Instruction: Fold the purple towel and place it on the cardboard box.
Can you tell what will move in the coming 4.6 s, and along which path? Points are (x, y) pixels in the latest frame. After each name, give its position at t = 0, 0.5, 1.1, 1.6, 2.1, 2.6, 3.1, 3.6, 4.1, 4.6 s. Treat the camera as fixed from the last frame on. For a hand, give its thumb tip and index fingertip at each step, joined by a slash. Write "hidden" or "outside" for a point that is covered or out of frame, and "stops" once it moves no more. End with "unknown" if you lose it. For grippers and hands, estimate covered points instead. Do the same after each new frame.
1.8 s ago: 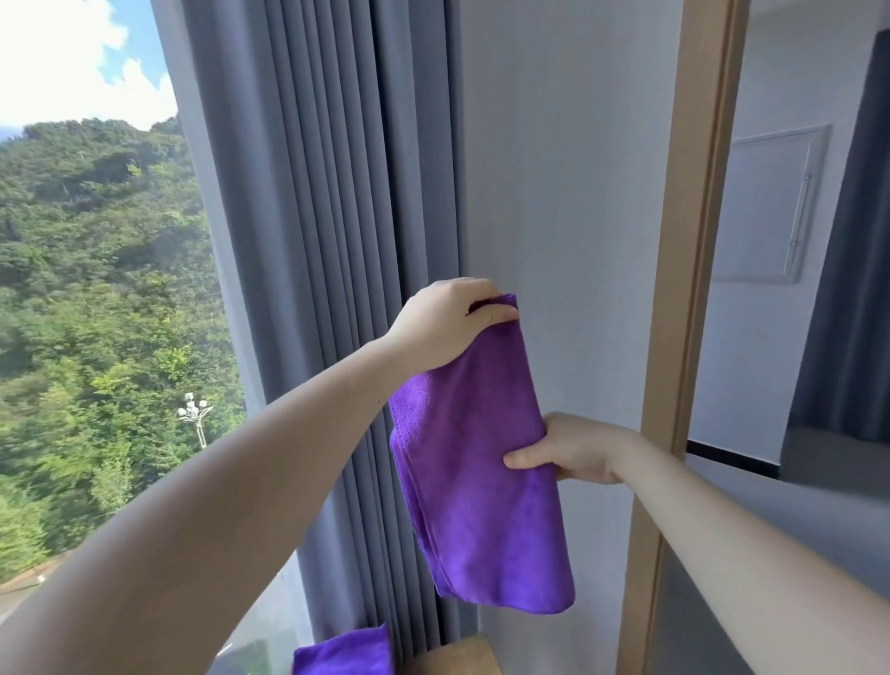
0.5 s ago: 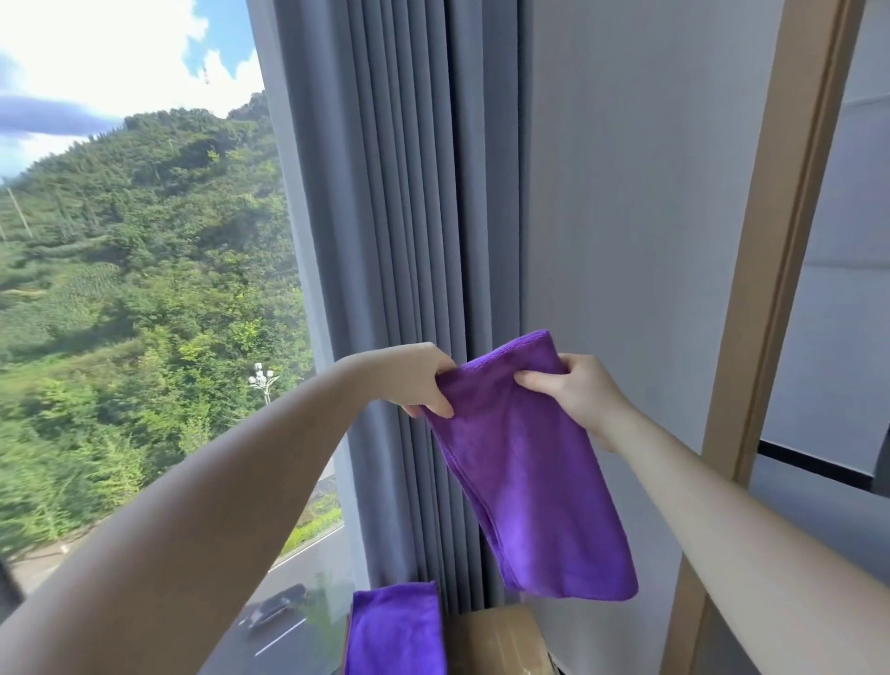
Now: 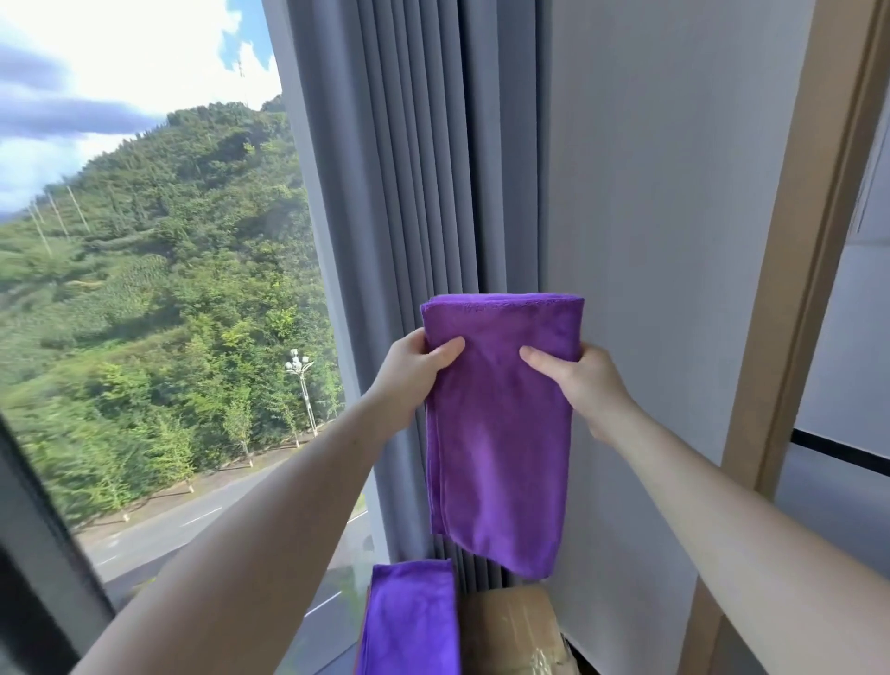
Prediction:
purple towel: (501, 431) (462, 467) (311, 637) outside outside (365, 585) (390, 550) (388, 543) (380, 532) (380, 532)
left hand: (459, 343)/(462, 342) (429, 379)/(428, 387) (350, 489)/(359, 485) (337, 561)/(348, 559) (347, 573)/(358, 572) (367, 553)/(373, 556) (376, 564)/(379, 575) (385, 575)/(381, 575) (417, 625)/(411, 568) (401, 662)/(410, 577)
right hand: (522, 346)/(525, 348) (480, 423)/(483, 412) (414, 521)/(422, 512) (399, 593)/(410, 585) (404, 600)/(411, 597) (416, 562)/(418, 564) (427, 582)/(431, 595) (446, 588)/(453, 592) (416, 617)/(434, 551) (419, 644)/(436, 564)

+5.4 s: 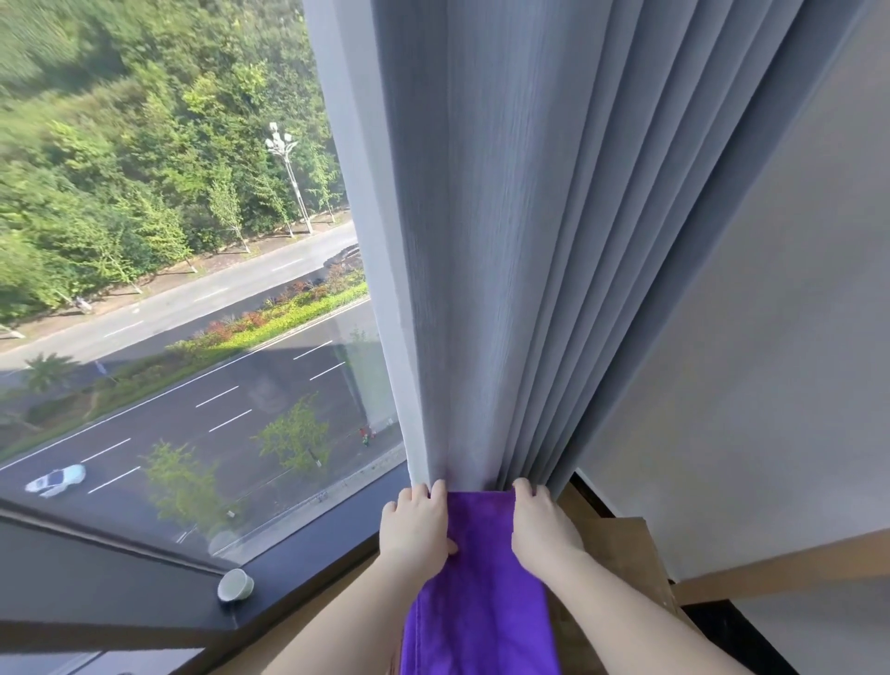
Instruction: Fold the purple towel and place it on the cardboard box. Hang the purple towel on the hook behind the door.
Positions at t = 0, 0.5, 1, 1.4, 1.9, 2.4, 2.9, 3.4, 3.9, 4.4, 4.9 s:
purple towel: (480, 596) (478, 625) outside outside hidden hidden hidden hidden hidden hidden hidden
left hand: (453, 543)/(438, 488) (455, 538)/(442, 501) (446, 539)/(440, 511) (442, 545)/(444, 529) (463, 575)/(473, 578) outside unknown
right hand: (528, 526)/(516, 491) (510, 521)/(509, 525) (514, 539)/(503, 532) (529, 551)/(520, 547) (592, 594)/(584, 616) outside unknown

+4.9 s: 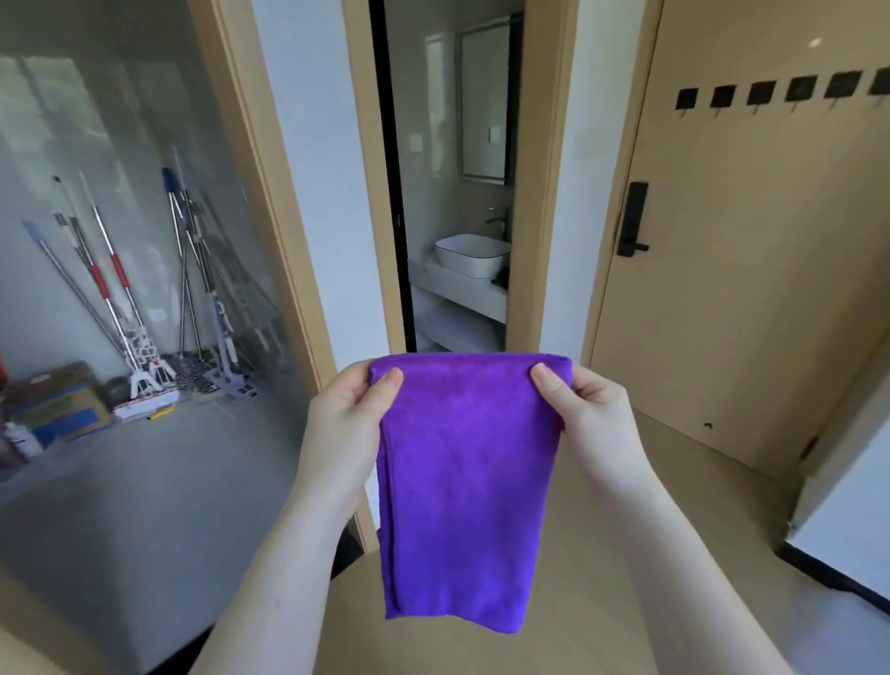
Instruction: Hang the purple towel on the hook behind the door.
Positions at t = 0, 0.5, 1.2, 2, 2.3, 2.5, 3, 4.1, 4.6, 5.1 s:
purple towel: (463, 487) (614, 361) (637, 299) (710, 251) (717, 246) (715, 244) (705, 212) (738, 184) (718, 174) (695, 162)
left hand: (394, 373)/(413, 368) (557, 289)/(570, 292) (604, 244)/(613, 246) (680, 210)/(690, 210) (689, 206)/(697, 206) (691, 202)/(699, 201) (686, 183)/(689, 176) (719, 149)/(723, 151) (735, 147)/(735, 146) (711, 147)/(708, 146)
right hand: (536, 370)/(520, 385) (674, 297)/(658, 307) (699, 256)/(685, 265) (762, 218)/(750, 226) (766, 212)/(755, 220) (763, 209)/(753, 216) (745, 186)/(736, 193) (760, 151)/(756, 146) (737, 147)/(732, 145) (710, 140)/(706, 140)

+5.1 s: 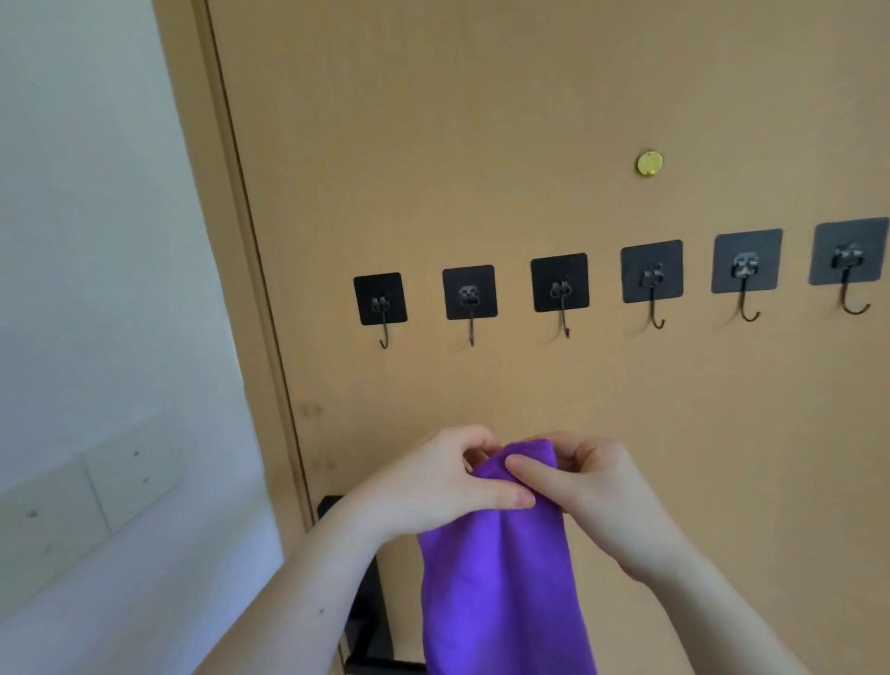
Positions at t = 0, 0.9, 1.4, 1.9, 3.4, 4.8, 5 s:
purple towel: (503, 571) (375, 419) (388, 418) (376, 431) (397, 452) stops
left hand: (536, 495)/(511, 471) (367, 314)/(376, 323) (363, 310)/(365, 327) (370, 341)/(374, 335) (389, 349)/(393, 344) (387, 348)/(395, 337) (387, 349)/(395, 337)
right hand: (515, 460)/(500, 462) (414, 309)/(399, 320) (386, 311)/(396, 297) (390, 326)/(394, 324) (370, 391)/(348, 382) (379, 455)/(361, 438) (378, 462)/(362, 444)

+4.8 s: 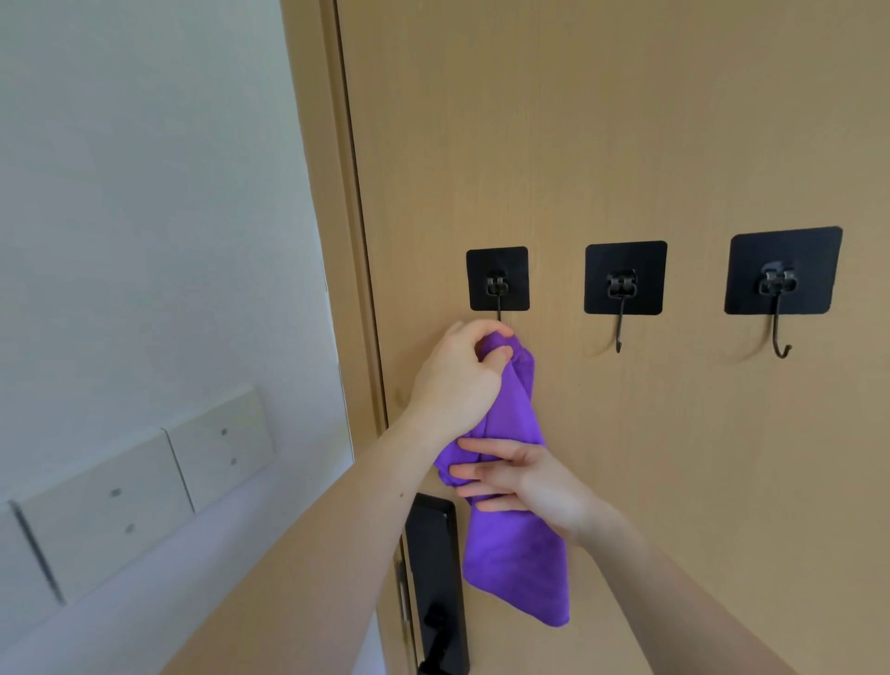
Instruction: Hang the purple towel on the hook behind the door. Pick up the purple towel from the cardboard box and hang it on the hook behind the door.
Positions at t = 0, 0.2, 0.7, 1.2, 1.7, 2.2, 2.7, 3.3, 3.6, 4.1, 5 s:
purple towel: (509, 476) (509, 476) (505, 470) (503, 469) (503, 470) (492, 486) (492, 486) hidden hidden hidden hidden
left hand: (503, 344)/(514, 330) (503, 344)/(514, 330) (511, 360)/(512, 330) (509, 371)/(511, 330) (508, 375)/(497, 316) (446, 434)/(432, 405) outside unknown
right hand: (479, 471)/(460, 445) (478, 480)/(461, 453) (486, 515)/(468, 486) (493, 573)/(478, 545) (482, 586)/(472, 553) (472, 545)/(462, 550) (441, 655)/outside outside unknown

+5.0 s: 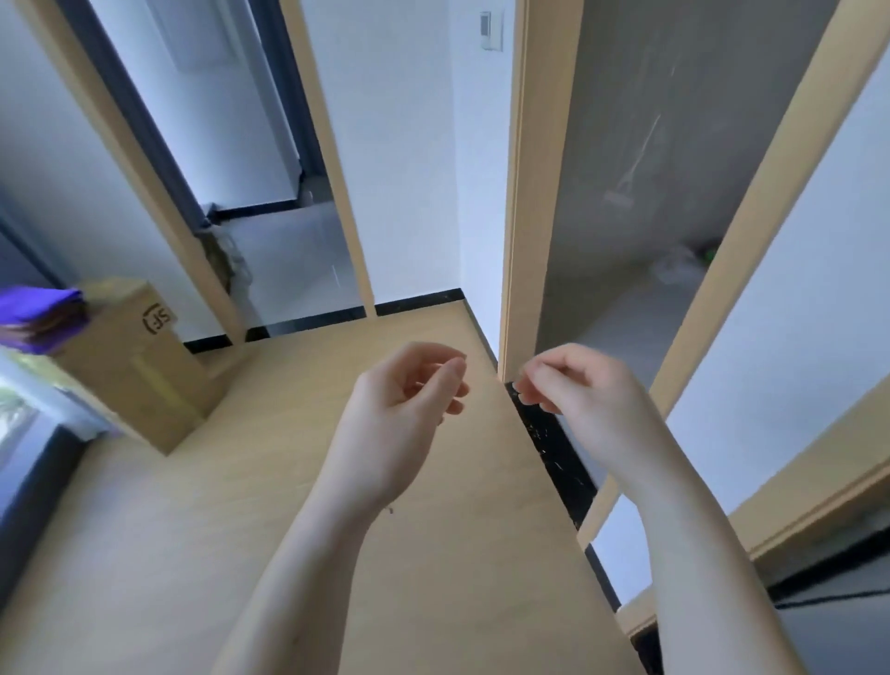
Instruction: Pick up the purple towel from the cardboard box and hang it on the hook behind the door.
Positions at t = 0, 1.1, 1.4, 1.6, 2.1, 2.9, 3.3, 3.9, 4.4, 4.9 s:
left hand: (453, 361)/(467, 362) (205, 290)/(214, 290) (129, 284)/(138, 283) (102, 281)/(111, 280) (91, 235)/(96, 234) (41, 238)/(46, 242) outside (6, 233)/(8, 239) (4, 226)/(5, 232) outside
right hand: (535, 366)/(519, 378) (258, 279)/(252, 289) (192, 270)/(186, 279) (163, 266)/(157, 274) (134, 220)/(132, 227) (71, 229)/(70, 233) (28, 234)/(31, 240) (13, 222)/(16, 228) (17, 212)/(19, 217) outside

